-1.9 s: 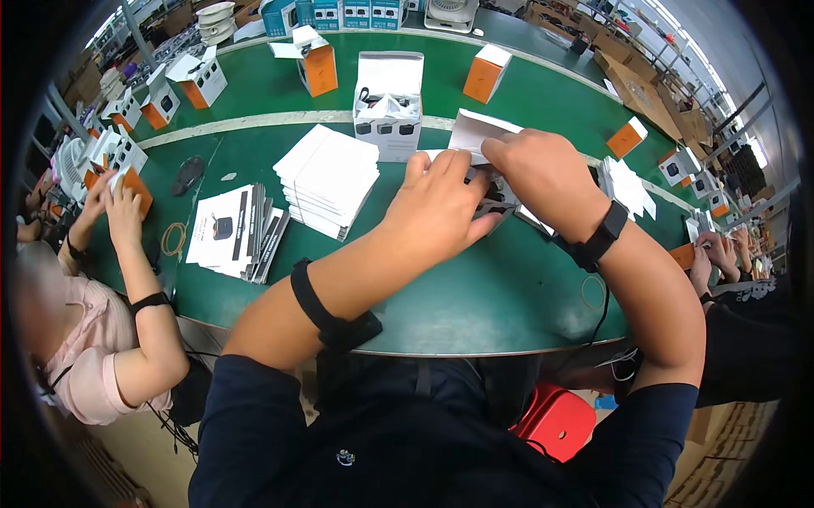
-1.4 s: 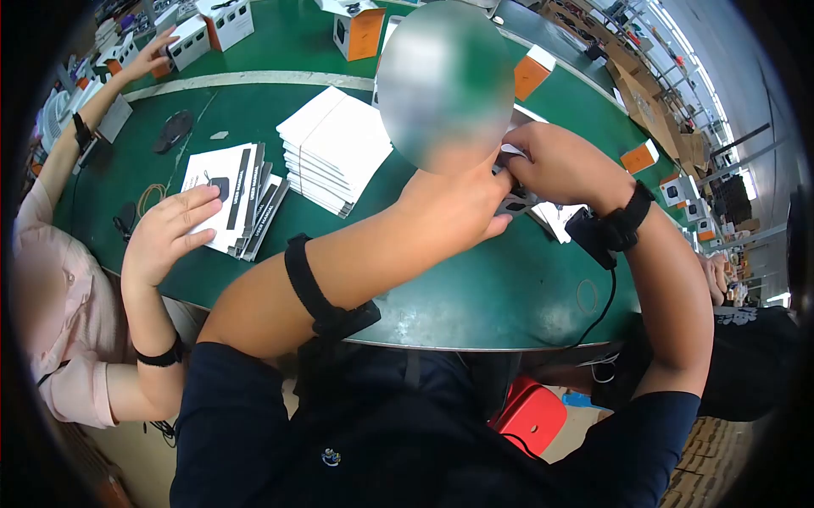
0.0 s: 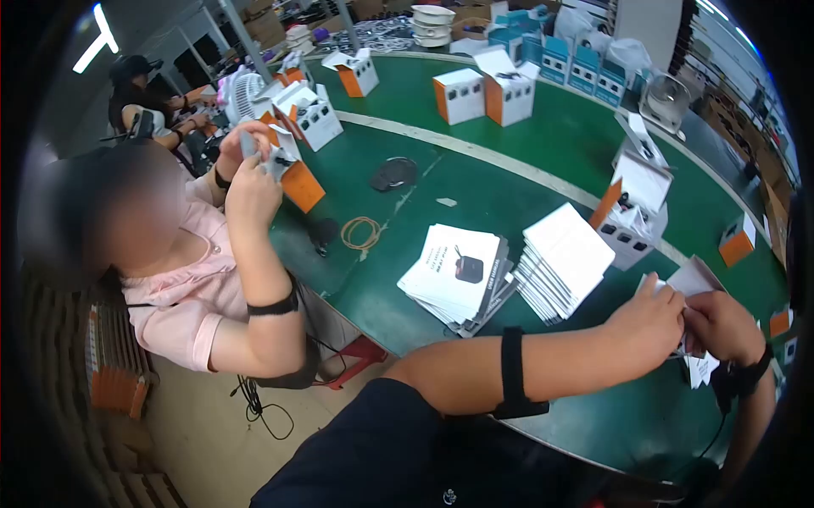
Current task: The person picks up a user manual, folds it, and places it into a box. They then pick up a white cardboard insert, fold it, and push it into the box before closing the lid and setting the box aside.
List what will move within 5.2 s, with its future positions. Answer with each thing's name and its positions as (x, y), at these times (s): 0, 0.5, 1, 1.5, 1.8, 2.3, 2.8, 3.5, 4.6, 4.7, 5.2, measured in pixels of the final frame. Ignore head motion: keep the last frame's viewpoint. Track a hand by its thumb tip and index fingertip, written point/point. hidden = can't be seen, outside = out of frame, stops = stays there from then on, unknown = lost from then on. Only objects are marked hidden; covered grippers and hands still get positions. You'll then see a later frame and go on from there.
white and orange product box: (687, 311) (689, 319) (675, 375) (667, 367) (674, 384) (698, 355) (749, 260) (761, 294) stops
white and orange product box: (509, 93) (509, 93) (509, 93) (509, 93) (509, 93) (509, 93) (509, 93) (674, 184) (683, 354) stops
white user manual: hidden hidden hidden hidden hidden (731, 358) (712, 350) (721, 361) (712, 408) (694, 410) (661, 437)
left hand: (664, 341)/(666, 321) (662, 344)/(663, 330) (663, 340)/(659, 329) (672, 293)/(659, 301) (675, 363)/(695, 338) (666, 362)/(692, 343) (706, 218)/(707, 191) (671, 169)/(666, 163) (688, 409)/(693, 377) (675, 407)/(675, 392) (638, 420)/(666, 423)
right hand: (690, 315)/(689, 332) (686, 313)/(685, 322) (682, 320)/(683, 319) (683, 325)/(688, 302) (694, 328)/(699, 305) (671, 371)/(680, 346) (698, 358)/(718, 347) (692, 378)/(703, 361) (716, 393)/(717, 364) (702, 402)/(702, 373) (657, 425)/(653, 409)

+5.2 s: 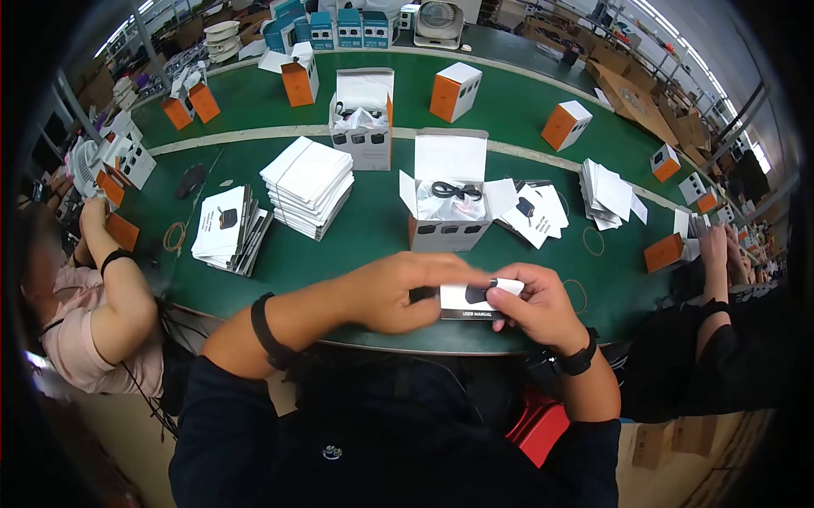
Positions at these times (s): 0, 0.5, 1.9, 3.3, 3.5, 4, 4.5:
white and orange product box: (449, 212) (473, 201) (457, 197) (446, 219) (447, 227) (443, 219) (448, 100)
white user manual: (478, 298) (491, 164) (446, 183) hidden hidden hidden hidden
left hand: (449, 294)/(488, 285) (464, 217)/(451, 185) (455, 241)/(446, 206) (442, 206)/(446, 173) (431, 237)/(449, 208) (417, 245)/(447, 221) (442, 92)/(439, 78)
right hand: (494, 296)/(480, 282) (505, 167)/(505, 152) (468, 193)/(474, 190) (467, 202)/(466, 177) (469, 236)/(461, 211) (460, 259)/(450, 229) (504, 239)/(526, 201)

